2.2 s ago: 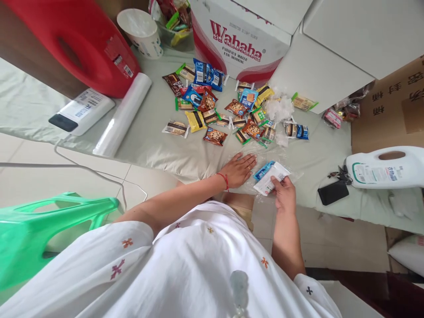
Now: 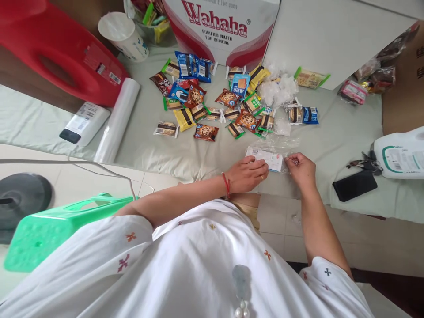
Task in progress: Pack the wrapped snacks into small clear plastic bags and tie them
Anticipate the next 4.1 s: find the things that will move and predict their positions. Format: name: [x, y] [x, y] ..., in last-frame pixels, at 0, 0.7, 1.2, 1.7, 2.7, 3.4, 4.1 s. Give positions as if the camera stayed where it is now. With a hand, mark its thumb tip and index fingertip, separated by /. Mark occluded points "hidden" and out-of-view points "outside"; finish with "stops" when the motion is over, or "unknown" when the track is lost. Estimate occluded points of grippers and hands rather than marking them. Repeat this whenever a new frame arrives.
clear plastic wrapping bag: [272, 154] [271, 154] [271, 155] [274, 160] [274, 162] [261, 160] [259, 160]
left hand: [258, 173]/[266, 171] [245, 146]/[241, 147] [248, 132]/[248, 126] [239, 172]/[246, 175] [260, 166]/[272, 165] [249, 157]/[251, 153] [243, 167]/[244, 166]
right hand: [287, 158]/[288, 160] [259, 168]/[257, 155] [254, 170]/[251, 155] [260, 166]/[252, 160] [291, 161]/[296, 157] [261, 164]/[263, 155] [251, 174]/[257, 159]

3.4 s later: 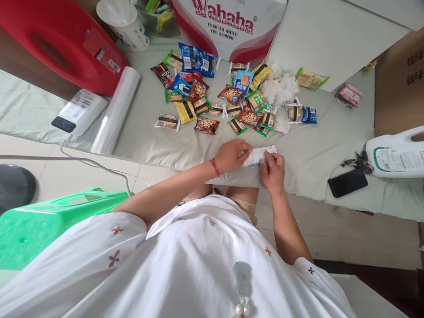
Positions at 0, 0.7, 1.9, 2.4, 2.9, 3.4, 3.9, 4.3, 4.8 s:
blue and white packet: [260, 156] [260, 156] [259, 155] [262, 154] [256, 147] [239, 159] [235, 162] [241, 160] [307, 168]
clear plastic wrapping bag: [262, 156] [260, 157] [261, 155] [263, 154] [256, 147] [236, 159] [231, 163] [238, 160] [306, 168]
left hand: [250, 153]/[252, 149] [245, 162]/[246, 162] [260, 147]/[256, 149] [256, 159]/[266, 153] [261, 157]/[264, 146] [227, 125]/[247, 133] [218, 125]/[240, 133] [245, 151]/[246, 144] [224, 159]/[222, 159]
right hand: [261, 161]/[263, 152] [252, 170]/[258, 156] [263, 168]/[259, 158] [265, 166]/[260, 152] [268, 151]/[263, 149] [241, 160]/[241, 159] [236, 163]/[237, 164] [244, 164]/[244, 166] [312, 161]/[315, 165]

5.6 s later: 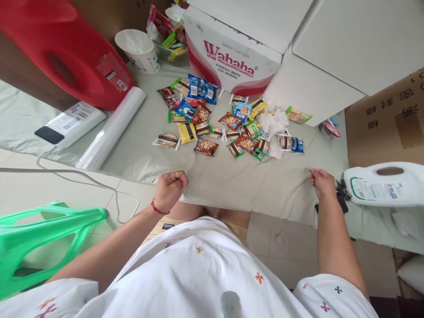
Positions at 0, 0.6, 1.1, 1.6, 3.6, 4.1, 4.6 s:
white paper cup: [138, 50] [138, 50] [142, 47] [250, 88] hidden [328, 122] [328, 122]
clear plastic tub: [170, 44] [170, 44] [170, 44] [170, 44] [170, 44] [167, 31] [153, 54]
left hand: [180, 186]/[184, 188] [157, 172]/[159, 174] [161, 169]/[167, 173] [157, 169]/[162, 173] [153, 165]/[160, 167] [181, 61]/[182, 43] [166, 73]/[169, 75]
right hand: [309, 169]/[310, 171] [232, 128]/[231, 129] [138, 51]/[145, 57] [254, 102]/[256, 103] unknown

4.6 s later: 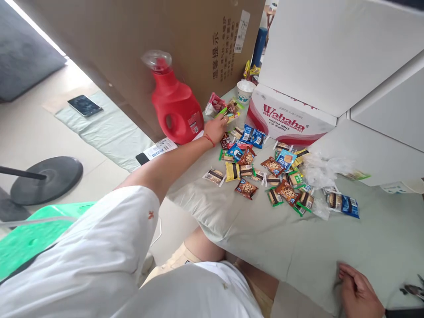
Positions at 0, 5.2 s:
clear plastic tub: [223, 110] outside
white paper cup: [244, 92] [298, 205]
left hand: [228, 124]/[229, 125] [304, 204]/[307, 205]
right hand: [345, 275]/[340, 266] [315, 278]/[333, 249]

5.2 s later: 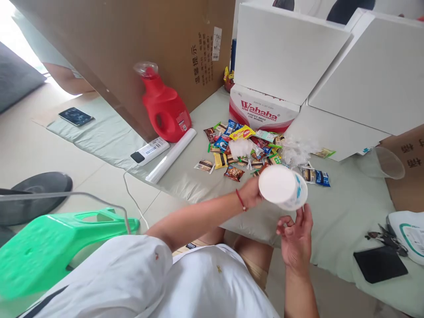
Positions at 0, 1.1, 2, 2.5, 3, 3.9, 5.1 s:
white paper cup: [283, 187] [377, 166] stops
crumpled whitish plastic wad: [241, 148] [248, 148] [270, 182] [304, 133] [297, 133] stops
small clear plastic bag: hidden [302, 177] [299, 179] [321, 191] [305, 187] [257, 188] [264, 195]
left hand: [276, 171]/[280, 175] [254, 157]/[250, 153] [277, 181]/[274, 174] [316, 140]/[312, 129] [308, 188]/[298, 186] [257, 179]/[256, 181] [257, 182]/[254, 184]
right hand: [287, 224]/[302, 205] [356, 192]/[353, 192] [301, 186]/[305, 187] [325, 197]/[325, 202] [306, 194]/[305, 196] [261, 196]/[261, 196] [300, 210]/[304, 216]

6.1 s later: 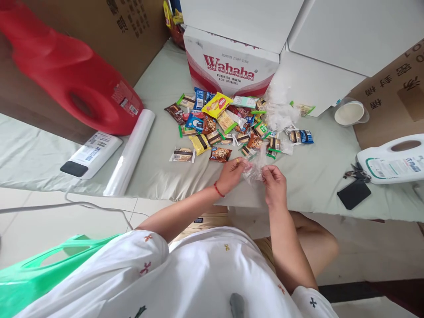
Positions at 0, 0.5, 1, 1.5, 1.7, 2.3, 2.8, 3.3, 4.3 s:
small clear plastic bag: [256, 167] [244, 178] [245, 175] [239, 189] [237, 191] [252, 185] [267, 184] [255, 187] [255, 187]
slim white snack packet: [237, 118] [237, 118] [237, 118] [237, 118] [237, 118] [237, 118] [237, 118] [237, 118] [264, 172]
left hand: [250, 160]/[247, 168] [218, 150]/[215, 165] [211, 149]/[213, 159] [212, 151]/[215, 161] [215, 153]/[219, 161] [226, 153]/[225, 153] [242, 180]/[244, 169] [239, 180]/[243, 169] [237, 179]/[241, 167]
right hand: [264, 166]/[264, 170] [284, 175]/[284, 178] [289, 197]/[288, 197] [292, 207]/[287, 205] [265, 180]/[266, 171] [285, 168]/[287, 168] [294, 169]/[295, 169] [244, 121]/[248, 120] [272, 178]/[270, 171]

